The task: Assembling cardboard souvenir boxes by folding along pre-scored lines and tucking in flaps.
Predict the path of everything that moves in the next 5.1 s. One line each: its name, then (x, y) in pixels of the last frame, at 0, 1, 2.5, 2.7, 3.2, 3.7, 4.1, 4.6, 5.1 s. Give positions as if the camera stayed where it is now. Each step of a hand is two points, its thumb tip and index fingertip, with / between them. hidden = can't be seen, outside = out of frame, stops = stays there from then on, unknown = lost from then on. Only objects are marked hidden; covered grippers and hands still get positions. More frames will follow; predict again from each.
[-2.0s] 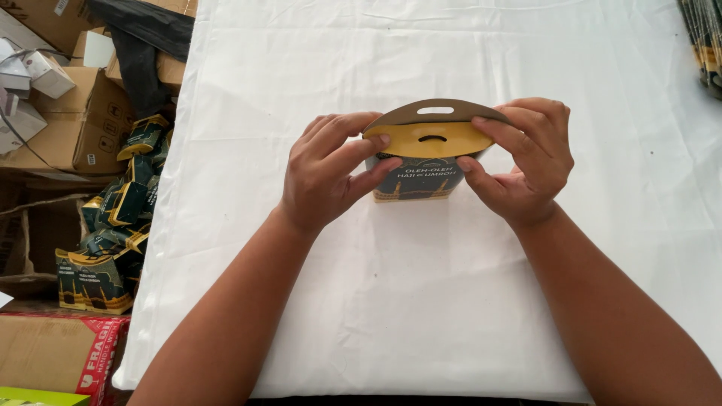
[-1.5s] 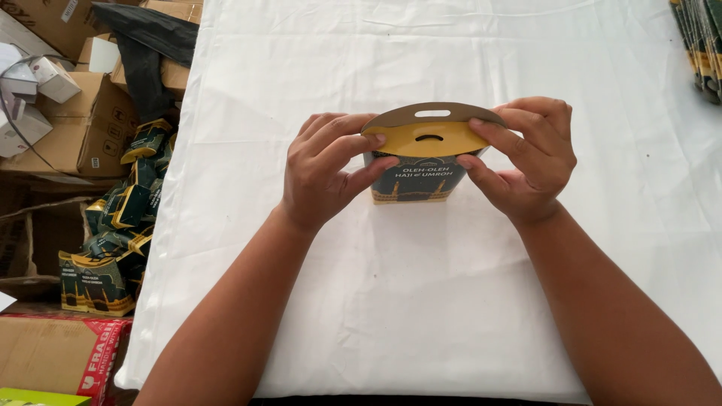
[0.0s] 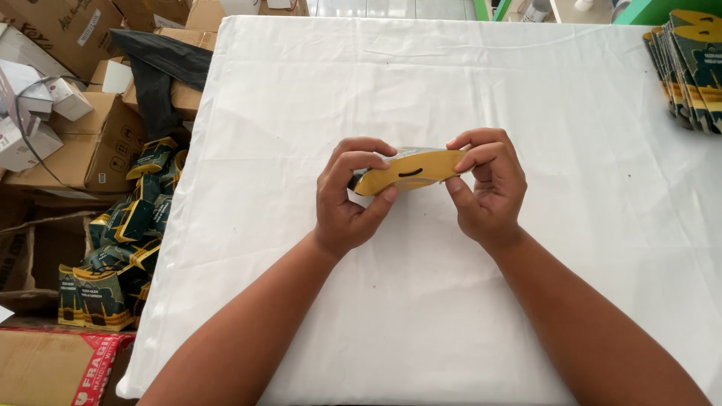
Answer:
green and gold souvenir box: (411, 170) (409, 165) (413, 165) (410, 163) (406, 158) (411, 152) (412, 168) (419, 173) (405, 173)
left hand: (393, 185)/(383, 168) (373, 156)/(385, 150) (359, 146)/(395, 139) (354, 143)/(391, 134) (355, 134)/(380, 149) (396, 148)/(385, 132) (401, 158)/(420, 139) (406, 167)/(410, 151) (399, 160)/(381, 129)
right hand: (450, 174)/(462, 169) (458, 153)/(444, 150) (469, 152)/(443, 128) (467, 150)/(441, 131) (451, 167)/(435, 138) (450, 143)/(446, 126) (435, 159)/(421, 136) (441, 153)/(446, 138) (420, 136)/(428, 144)

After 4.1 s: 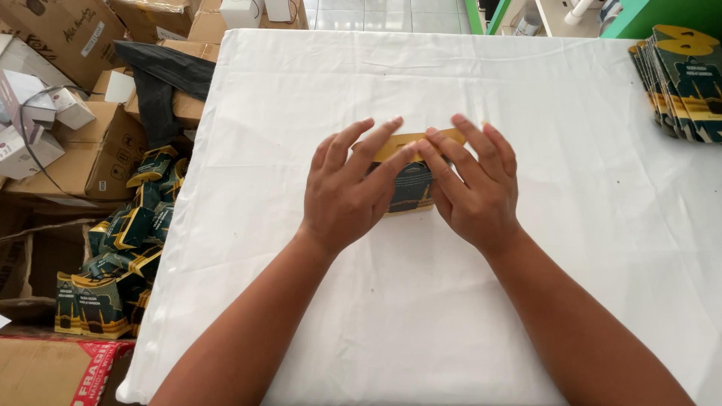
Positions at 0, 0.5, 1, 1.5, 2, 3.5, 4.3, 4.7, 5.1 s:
green and gold souvenir box: (408, 174) (416, 178) (405, 178) (407, 196) (410, 211) (423, 164) (383, 104) (38, 173) (154, 267)
left hand: (398, 164)/(416, 146) (403, 173)/(406, 157) (396, 166)/(378, 137) (397, 164)/(373, 144) (399, 163)/(375, 154) (406, 200)/(426, 165) (337, 138)/(328, 131) (16, 204)/(10, 193) (45, 256)/(37, 263)
right hand: (430, 165)/(417, 143) (436, 160)/(440, 145) (416, 143)/(424, 151) (415, 158)/(411, 148) (417, 148)/(419, 151) (402, 250)/(446, 186) (427, 256)/(466, 206) (417, 232)/(427, 195) (421, 223)/(426, 191)

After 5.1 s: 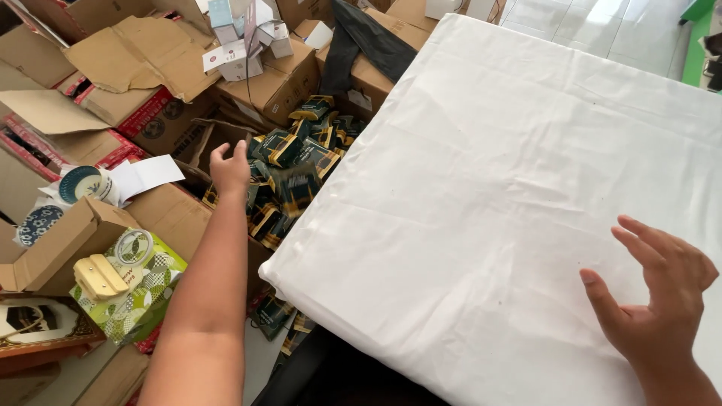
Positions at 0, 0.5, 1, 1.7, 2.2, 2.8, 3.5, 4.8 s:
green and gold souvenir box: outside outside outside outside outside outside (651, 209) (664, 188)
left hand: (239, 142)/(229, 145) (533, 148)/(536, 125) (590, 244)/(596, 231) (585, 242)/(587, 233) (585, 243)/(587, 233) (607, 197)/(614, 159) (575, 168)/(594, 169) (606, 205)/(611, 165)
right hand: (590, 265)/(619, 236) (580, 264)/(616, 223) outside outside outside outside (699, 255)/(689, 184) (633, 230)/(668, 186)

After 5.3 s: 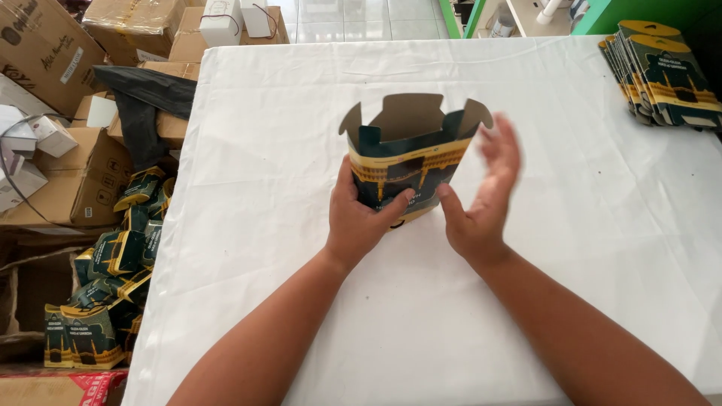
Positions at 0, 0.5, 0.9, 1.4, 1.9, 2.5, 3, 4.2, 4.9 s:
green and gold souvenir box: (411, 161) (420, 175) (419, 178) (422, 186) (423, 187) (420, 185) (415, 183) (436, 179) (430, 176)
left hand: (415, 193)/(378, 155) (429, 213)/(392, 162) (409, 206)/(393, 176) (401, 197)/(403, 191) (387, 195)/(399, 188) (380, 191)/(390, 184) (405, 208)/(421, 186) (429, 224)/(427, 204) (412, 211)/(422, 200)
right hand: (440, 182)/(504, 125) (421, 202)/(423, 170) (430, 195)/(420, 173) (431, 188)/(420, 190) (451, 192)/(440, 187) (455, 189)/(464, 182) (431, 226)/(476, 174) (450, 209)/(451, 198) (448, 205)/(440, 193)

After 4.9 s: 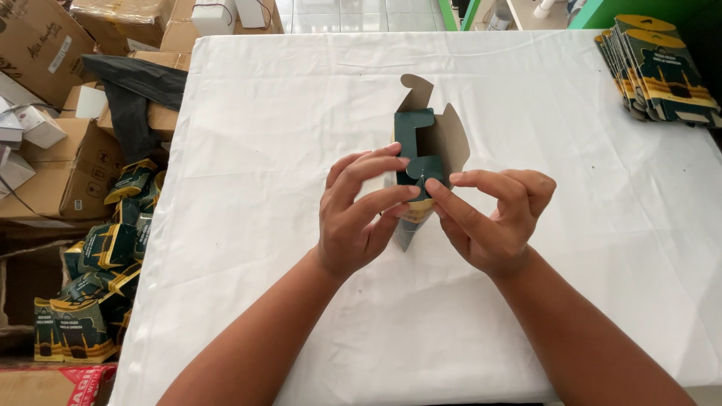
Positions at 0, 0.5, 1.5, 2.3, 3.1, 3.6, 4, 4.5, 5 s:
green and gold souvenir box: (424, 167) (422, 164) (426, 166) (422, 167) (421, 165) (423, 163) (417, 154) (422, 169) (445, 188)
left hand: (405, 202)/(415, 191) (408, 197)/(414, 193) (403, 197)/(404, 166) (416, 201)/(409, 183) (405, 198)/(416, 193) (408, 195)/(414, 190) (417, 198)/(393, 171) (387, 184)/(385, 162) (410, 206)/(411, 189)
right hand: (441, 197)/(433, 185) (443, 194)/(427, 189) (458, 160)/(448, 148) (443, 202)/(466, 187) (443, 196)/(427, 191) (441, 193)/(437, 189) (444, 228)/(417, 203) (479, 172)/(490, 126) (455, 205)/(453, 185)

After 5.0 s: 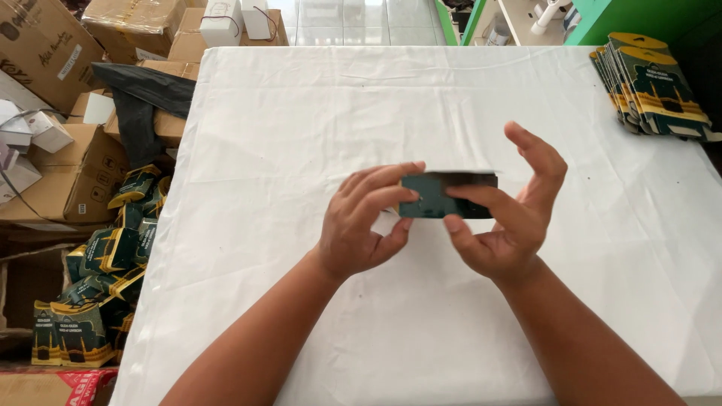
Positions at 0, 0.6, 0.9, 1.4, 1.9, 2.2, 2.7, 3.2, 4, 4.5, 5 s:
green and gold souvenir box: (444, 195) (442, 193) (442, 191) (445, 189) (424, 167) (420, 180) (423, 183) (433, 162) (430, 156) (425, 162) (431, 169)
left hand: (411, 212)/(412, 196) (416, 215)/(419, 201) (417, 215)/(421, 199) (419, 214)/(423, 197) (399, 187)/(407, 161) (420, 198)/(419, 179) (425, 199)/(425, 177) (431, 181)/(435, 172) (433, 173)/(433, 152) (412, 164)/(412, 122) (415, 143)/(415, 109)
right hand: (454, 211)/(452, 192) (443, 182)/(444, 194) (440, 194)/(448, 199) (439, 197)/(449, 205) (464, 175)/(454, 144) (443, 184)/(451, 158) (435, 186)/(440, 164) (445, 180)/(457, 140) (446, 181)/(457, 158) (462, 166)/(479, 134) (439, 193)/(460, 153)

